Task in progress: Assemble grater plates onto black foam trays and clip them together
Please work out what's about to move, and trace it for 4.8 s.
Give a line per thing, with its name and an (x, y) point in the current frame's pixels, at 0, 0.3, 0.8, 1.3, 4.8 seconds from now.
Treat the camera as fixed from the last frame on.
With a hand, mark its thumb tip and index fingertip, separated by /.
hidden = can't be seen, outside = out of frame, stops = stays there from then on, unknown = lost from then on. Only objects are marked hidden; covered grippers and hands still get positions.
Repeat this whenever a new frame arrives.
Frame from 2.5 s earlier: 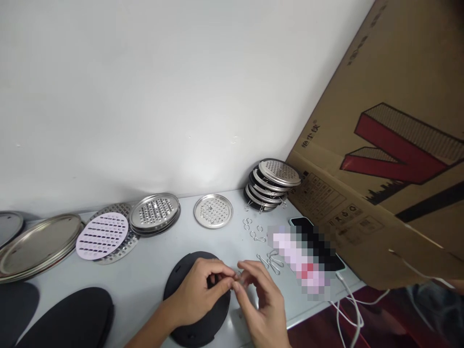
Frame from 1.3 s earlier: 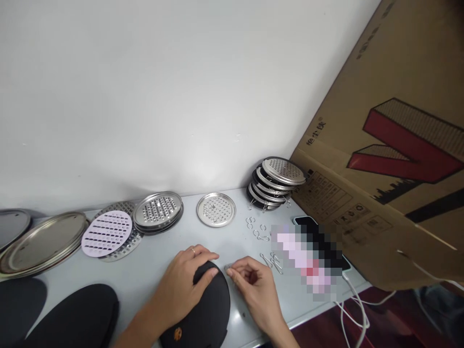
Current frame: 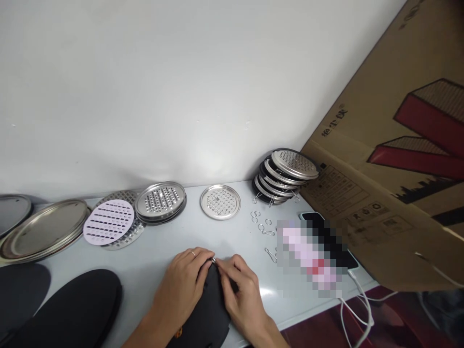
black foam tray with grater plate: (197, 310) (197, 312) (198, 311) (198, 313) (302, 161)
right hand: (224, 270)/(210, 260) (225, 271)/(209, 259) (225, 270)/(211, 259) (224, 271)/(210, 262) (304, 193)/(315, 181)

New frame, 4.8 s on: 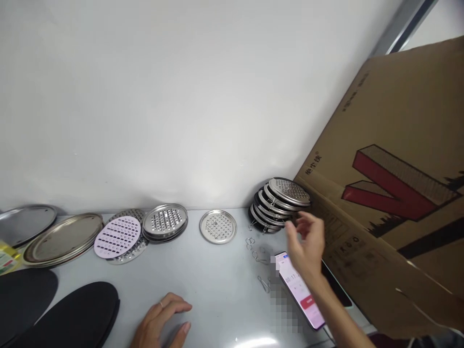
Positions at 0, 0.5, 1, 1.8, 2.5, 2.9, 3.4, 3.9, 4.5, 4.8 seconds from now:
lilac perforated disc: (117, 237) (117, 237) (117, 237) (121, 235) (123, 230) (125, 230) (176, 291) (194, 302) stops
right hand: (287, 221)/(297, 211) (211, 264)/(216, 240) (216, 263)/(217, 250) (217, 262)/(218, 248) (217, 263)/(218, 249) (217, 262)/(218, 248) (218, 263)/(219, 249) (220, 262)/(218, 249) (214, 270)/(220, 281) (214, 272)/(219, 279)

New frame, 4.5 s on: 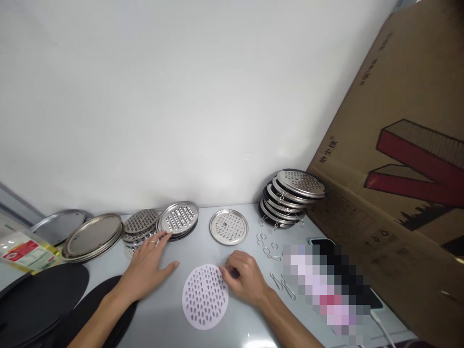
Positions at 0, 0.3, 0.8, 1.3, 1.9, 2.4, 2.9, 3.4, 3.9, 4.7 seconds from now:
round steel grater plate: (228, 227) (228, 227) (228, 227) (228, 227) (228, 227) (228, 227) (228, 227) (228, 227) (229, 228) (224, 237)
left hand: (173, 257)/(170, 233) (175, 255)/(173, 233) (159, 250)/(164, 257) (152, 259)/(154, 264) (148, 260)/(148, 264) (150, 260)/(150, 269) (151, 262)/(154, 268) (141, 254)/(142, 259) (107, 248)/(105, 242) (106, 236)/(108, 236)
right hand: (224, 267)/(229, 277) (223, 269)/(228, 275) (226, 264)/(232, 274) (226, 264)/(233, 274) (227, 263)/(233, 273) (226, 263)/(231, 273) (227, 261)/(231, 272) (228, 258)/(225, 246) (229, 257)/(227, 251) (230, 258)/(230, 262)

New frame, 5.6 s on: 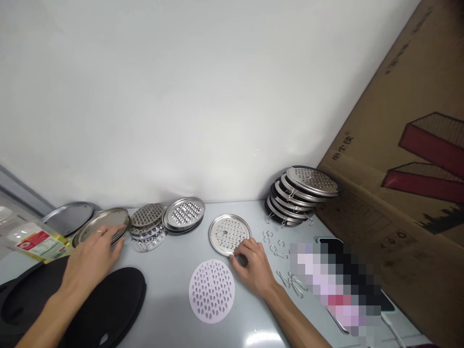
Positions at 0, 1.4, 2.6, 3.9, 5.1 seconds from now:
lilac perforated disc: (212, 291) (276, 320) (218, 309) (217, 301) (220, 299)
plain steel plate: (102, 227) (209, 297) (212, 301) (211, 297) (217, 295)
left hand: (121, 234)/(121, 224) (186, 321)/(199, 327) (187, 337)/(199, 320) (195, 315)/(198, 321) (201, 315)/(212, 277)
right hand: (235, 255)/(235, 260) (263, 347)/outside (232, 321)/(215, 313) (217, 344)/(209, 317) (217, 345)/(210, 318)

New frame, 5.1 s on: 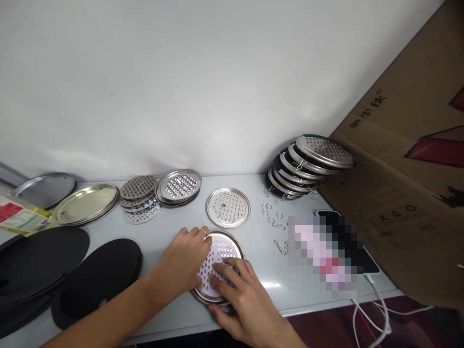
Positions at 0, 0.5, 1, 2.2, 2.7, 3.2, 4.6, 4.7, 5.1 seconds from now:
lilac perforated disc: (217, 266) (217, 268) (215, 268) (214, 254) hidden hidden hidden hidden hidden
round steel grater plate: (228, 207) (228, 207) (228, 207) (249, 213) (213, 262) (214, 246) (219, 255) (220, 258) (214, 264)
plain steel plate: (218, 267) (218, 267) (218, 267) (218, 267) (212, 272) (214, 253) (219, 260) (220, 263) (215, 260)
left hand: (199, 280)/(209, 247) (199, 281)/(209, 248) (196, 286)/(210, 243) (194, 282)/(200, 265) (195, 253)/(196, 238) (198, 237)/(196, 225) (200, 256)/(205, 255) (200, 257)/(206, 256) (200, 259)/(201, 250)
right hand: (214, 306)/(208, 283) (211, 306)/(207, 282) (231, 287)/(226, 267) (286, 222)/(282, 224) (240, 240)/(236, 243) (235, 245)/(232, 227) (234, 265)/(239, 272) (235, 265)/(237, 276) (233, 279)/(234, 281)

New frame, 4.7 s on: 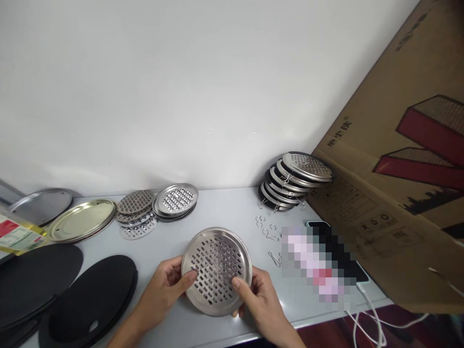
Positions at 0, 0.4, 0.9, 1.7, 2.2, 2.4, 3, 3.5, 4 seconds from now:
round steel grater plate: (216, 271) (211, 277) hidden hidden hidden hidden (238, 284) (236, 297) (230, 297)
plain steel plate: (216, 274) (211, 271) (220, 268) (216, 266) (214, 297) (217, 304) (236, 288) (234, 300) (228, 299)
black foam tray: (88, 303) (88, 303) (88, 303) (88, 303) (88, 303) (122, 302) (204, 302) (214, 301) (216, 298)
left hand: (197, 271)/(203, 270) (197, 273)/(198, 264) (194, 289)/(208, 285) (220, 295)/(225, 262) (188, 323)/(193, 282) unknown
right hand: (230, 277)/(233, 290) (229, 292)/(230, 295) (248, 281)/(230, 263) (234, 299)/(229, 273) (235, 316)/(231, 320) (244, 324)/(235, 316) (258, 257)/(251, 248) (255, 268)/(249, 256) (236, 272)/(237, 254)

